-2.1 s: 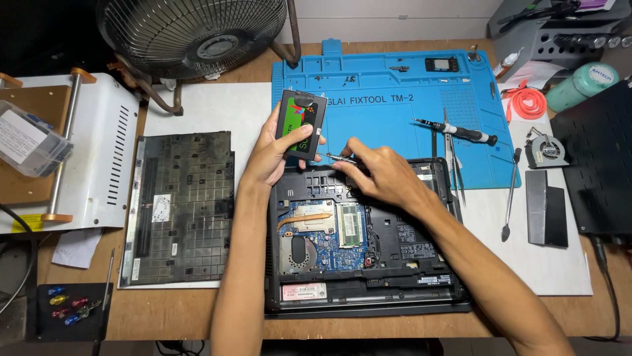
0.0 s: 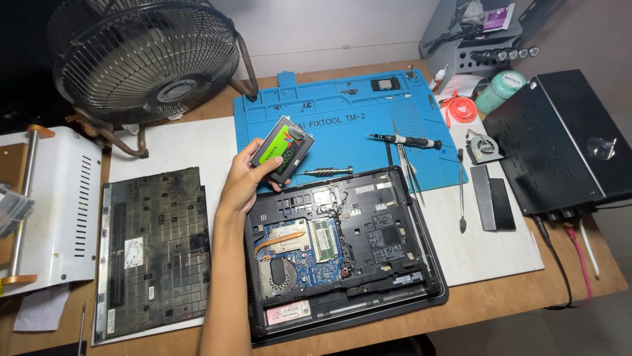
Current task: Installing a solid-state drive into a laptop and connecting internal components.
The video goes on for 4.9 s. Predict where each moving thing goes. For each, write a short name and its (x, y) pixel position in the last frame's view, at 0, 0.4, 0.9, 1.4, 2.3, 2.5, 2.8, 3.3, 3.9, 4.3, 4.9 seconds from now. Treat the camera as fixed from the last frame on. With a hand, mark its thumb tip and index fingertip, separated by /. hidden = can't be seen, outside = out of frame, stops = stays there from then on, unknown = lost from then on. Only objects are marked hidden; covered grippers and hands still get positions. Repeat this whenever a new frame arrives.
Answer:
black SSD with green ADATA label: (282, 149) (281, 151) (282, 150) (282, 151) (332, 160) (353, 169) (353, 175) (348, 183) (352, 181) (360, 185) (366, 185)
left hand: (284, 160)/(279, 150) (283, 160)/(279, 149) (283, 161)/(279, 149) (284, 161)/(278, 150) (326, 166)/(324, 152) (344, 172)/(343, 156) (346, 178)/(344, 150) (343, 209)/(335, 166) (351, 205)/(337, 169) (362, 207)/(346, 170) (369, 212)/(352, 171)

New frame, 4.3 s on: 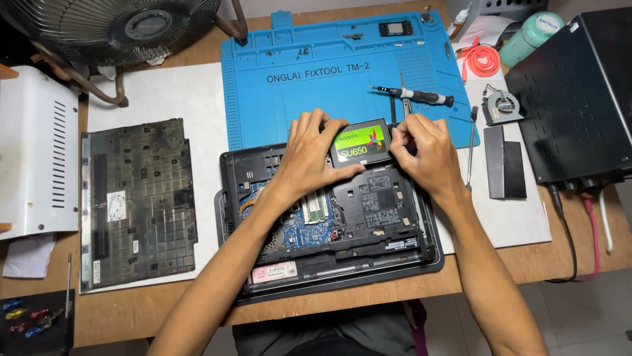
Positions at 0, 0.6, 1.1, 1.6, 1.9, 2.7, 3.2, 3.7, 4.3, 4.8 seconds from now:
black SSD with green ADATA label: (359, 144) (366, 145) (366, 147) (376, 142) (370, 145) (366, 145) stops
left hand: (360, 169)/(345, 128) (367, 175)/(352, 128) (358, 179)/(350, 129) (315, 162)/(339, 139) (314, 155)/(340, 139) (362, 174)/(360, 136) (365, 171)/(365, 140) (366, 174)/(367, 145) stops
right hand: (395, 131)/(402, 143) (403, 130)/(410, 146) (402, 132)/(410, 147) (419, 122)/(420, 136) (409, 127)/(412, 141) (403, 128)/(405, 139) (392, 133)/(397, 144) (394, 133)/(403, 145) (385, 144)/(399, 142) (386, 141)/(401, 140)

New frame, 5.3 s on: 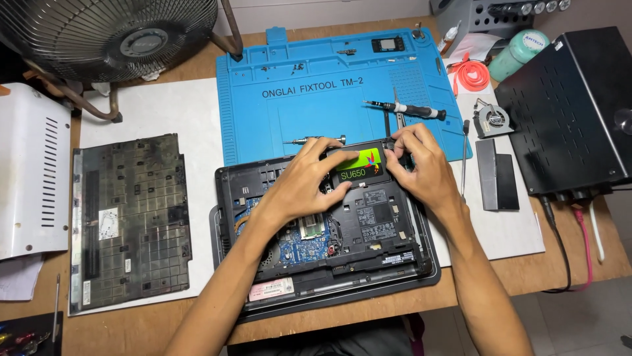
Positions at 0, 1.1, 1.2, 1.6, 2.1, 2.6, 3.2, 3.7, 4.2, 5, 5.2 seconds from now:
left hand: (350, 186)/(354, 161) (311, 183)/(335, 139) (306, 183)/(335, 140) (329, 181)/(341, 158) (334, 179)/(344, 166) (334, 179)/(344, 166) (344, 178)/(352, 158) (354, 182)/(359, 155) (343, 195)/(345, 161) (341, 196)/(346, 155) (337, 196)/(341, 161)
right hand: (386, 152)/(400, 158) (387, 150)/(400, 160) (387, 151)/(400, 160) (387, 149)/(400, 157) (399, 132)/(404, 147) (386, 153)/(396, 150) (384, 154)/(392, 152) (385, 150)/(392, 154) (387, 147)/(398, 155) (405, 133)/(411, 141) (387, 148)/(396, 144)

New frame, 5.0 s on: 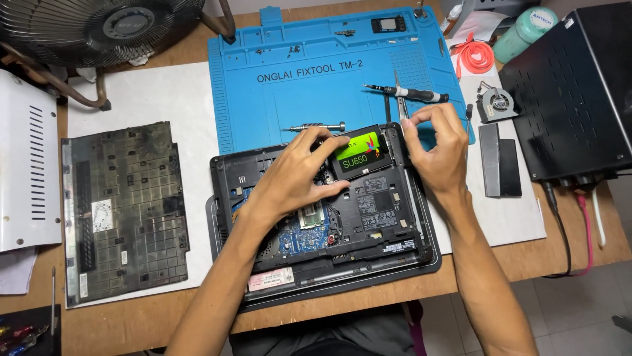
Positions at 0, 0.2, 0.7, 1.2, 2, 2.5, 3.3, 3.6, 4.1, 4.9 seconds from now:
black SSD with green ADATA label: (358, 152) (354, 152) (360, 151) (366, 152) (359, 153) (354, 158) (344, 159) (341, 157) (338, 154) (356, 154)
short silver precision screwdriver: (313, 128) (313, 128) (313, 128) (313, 128) (313, 122) (310, 105) stops
left hand: (342, 185)/(346, 142) (338, 184)/(342, 148) (343, 179)/(346, 149) (345, 182)/(349, 155) (339, 166)/(336, 127) (323, 153)/(330, 130) (312, 148)/(314, 138) (310, 147)/(314, 139) (313, 146)/(314, 136) (327, 232)/(319, 202)
right hand: (408, 118)/(414, 127) (389, 134)/(398, 129) (401, 123)/(404, 124) (395, 123)/(397, 125) (369, 152)/(375, 129) (383, 152)/(393, 143) (374, 150)/(386, 154) (369, 155)/(385, 156) (372, 153)/(381, 158) (321, 178)/(326, 188)

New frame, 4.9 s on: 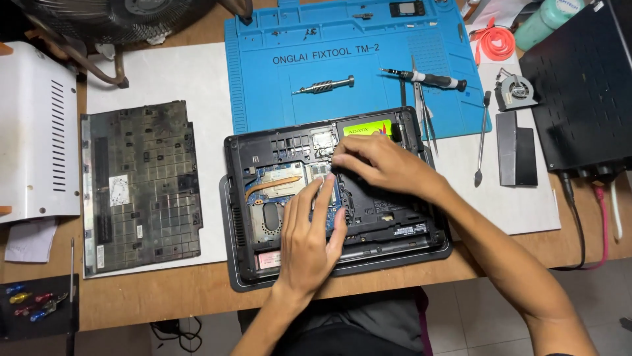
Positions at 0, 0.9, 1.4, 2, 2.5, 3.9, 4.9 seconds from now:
left hand: (340, 210)/(333, 179) (368, 218)/(348, 185) (365, 206)/(346, 183) (364, 202)/(345, 177) (361, 202)/(345, 177) (357, 201)/(345, 176) (350, 201)/(343, 177)
right hand: (335, 157)/(339, 167) (338, 167)/(342, 166) (348, 160)/(345, 161) (343, 166)/(345, 159) (347, 167)/(352, 160) (345, 162)/(348, 159) (351, 158)/(349, 156)

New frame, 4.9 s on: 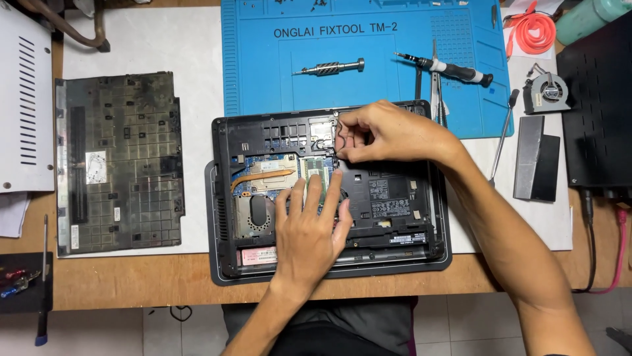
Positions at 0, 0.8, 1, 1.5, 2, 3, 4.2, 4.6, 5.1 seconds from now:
left hand: (345, 203)/(340, 176) (330, 195)/(335, 170) (328, 194)/(335, 169) (328, 192)/(335, 168) (329, 192)/(335, 170) (331, 194)/(338, 167) (321, 185)/(329, 166) (325, 186)/(335, 163) (312, 183)/(334, 164)
right hand: (350, 154)/(348, 152) (349, 157)/(347, 153) (351, 157)/(347, 152) (350, 158)/(349, 152) (345, 163)/(347, 158) (343, 160)/(347, 154) (351, 152)/(351, 149) (348, 152)/(347, 148) (335, 142)/(335, 140)

